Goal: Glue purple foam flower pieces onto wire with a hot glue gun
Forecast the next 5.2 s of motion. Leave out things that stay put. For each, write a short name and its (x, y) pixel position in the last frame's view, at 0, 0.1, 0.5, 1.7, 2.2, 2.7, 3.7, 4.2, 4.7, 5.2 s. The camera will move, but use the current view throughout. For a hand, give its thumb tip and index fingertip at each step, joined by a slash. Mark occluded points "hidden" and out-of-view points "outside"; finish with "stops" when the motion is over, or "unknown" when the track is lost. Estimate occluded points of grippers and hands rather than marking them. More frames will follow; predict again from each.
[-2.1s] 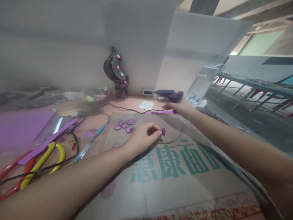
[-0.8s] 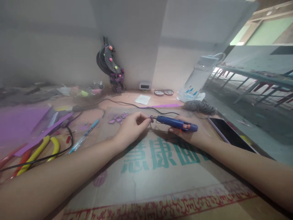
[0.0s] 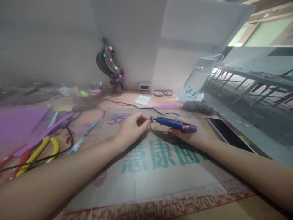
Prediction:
blue hot glue gun: (176, 125) (176, 125) (176, 124) (176, 123) (175, 123) (175, 123) (175, 124) (176, 123) (182, 109) (159, 97)
right hand: (170, 128)/(175, 131) (170, 128)/(175, 131) (170, 129)/(174, 131) (170, 127)/(175, 129) (170, 127)/(175, 129) (170, 127)/(174, 129) (169, 128)/(175, 130) (170, 127)/(175, 130) (177, 113)/(174, 119) unknown

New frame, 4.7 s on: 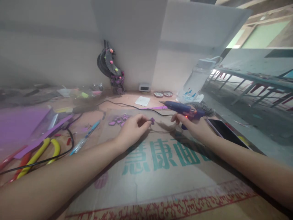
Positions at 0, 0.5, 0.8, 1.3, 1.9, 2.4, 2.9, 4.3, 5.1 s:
blue hot glue gun: (183, 110) (159, 98) (152, 95) stops
purple foam flower on wire: (152, 121) (154, 123) (154, 123) (153, 120) (154, 123) (153, 121) (154, 121) (156, 125) (158, 127)
left hand: (151, 121)/(150, 124) (152, 124)/(151, 127) (151, 124)/(151, 126) (152, 121)/(150, 124) (153, 123)/(151, 126) (152, 122)/(150, 125) (152, 122)/(150, 125) (154, 123)/(153, 128) (155, 127)/(157, 127)

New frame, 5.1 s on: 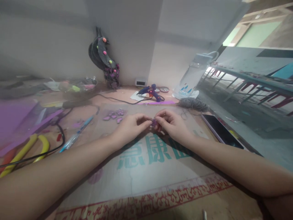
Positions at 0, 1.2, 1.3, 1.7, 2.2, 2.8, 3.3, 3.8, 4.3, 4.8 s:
right hand: (155, 117)/(156, 119) (154, 121)/(150, 118) (154, 121)/(150, 117) (155, 121)/(151, 116) (154, 121)/(149, 116) (153, 122)/(148, 115) (154, 120)/(149, 115) (155, 120)/(148, 117) (153, 121)/(152, 121) (152, 122)/(154, 123)

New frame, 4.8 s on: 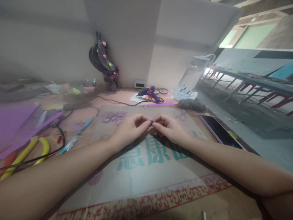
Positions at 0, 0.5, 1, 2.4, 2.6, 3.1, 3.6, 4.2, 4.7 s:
left hand: (150, 122)/(149, 126) (150, 120)/(149, 124) (151, 122)/(150, 126) (147, 116)/(146, 122) (144, 115)/(146, 124) (151, 123)/(150, 124) (147, 117)/(150, 117) (149, 120)/(150, 123) (135, 111)/(137, 119)

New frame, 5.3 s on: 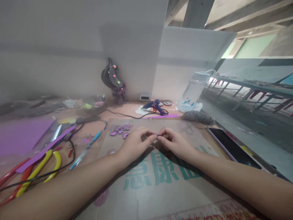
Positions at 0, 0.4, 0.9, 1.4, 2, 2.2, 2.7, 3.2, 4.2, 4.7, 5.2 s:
left hand: (156, 136)/(157, 137) (155, 136)/(154, 140) (148, 127)/(150, 128) (156, 135)/(156, 137) (156, 137)/(155, 137) (155, 136)/(154, 138) (151, 131)/(154, 128) (156, 137)/(154, 138) (157, 142)/(154, 144) (155, 137)/(155, 141) (155, 136)/(156, 136)
right hand: (156, 137)/(159, 140) (156, 139)/(157, 141) (157, 136)/(159, 139) (159, 134)/(160, 137) (158, 135)/(159, 138) (157, 135)/(159, 139) (159, 131)/(161, 135) (158, 135)/(159, 138) (157, 138)/(158, 140) (159, 133)/(158, 135) (157, 137)/(158, 141)

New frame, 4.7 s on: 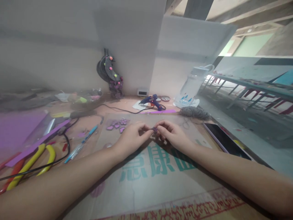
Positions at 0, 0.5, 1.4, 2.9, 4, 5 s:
right hand: (157, 126)/(156, 129) (154, 131)/(156, 134) (156, 130)/(156, 134) (156, 129)/(157, 133) (155, 131)/(156, 135) (157, 129)/(156, 132)

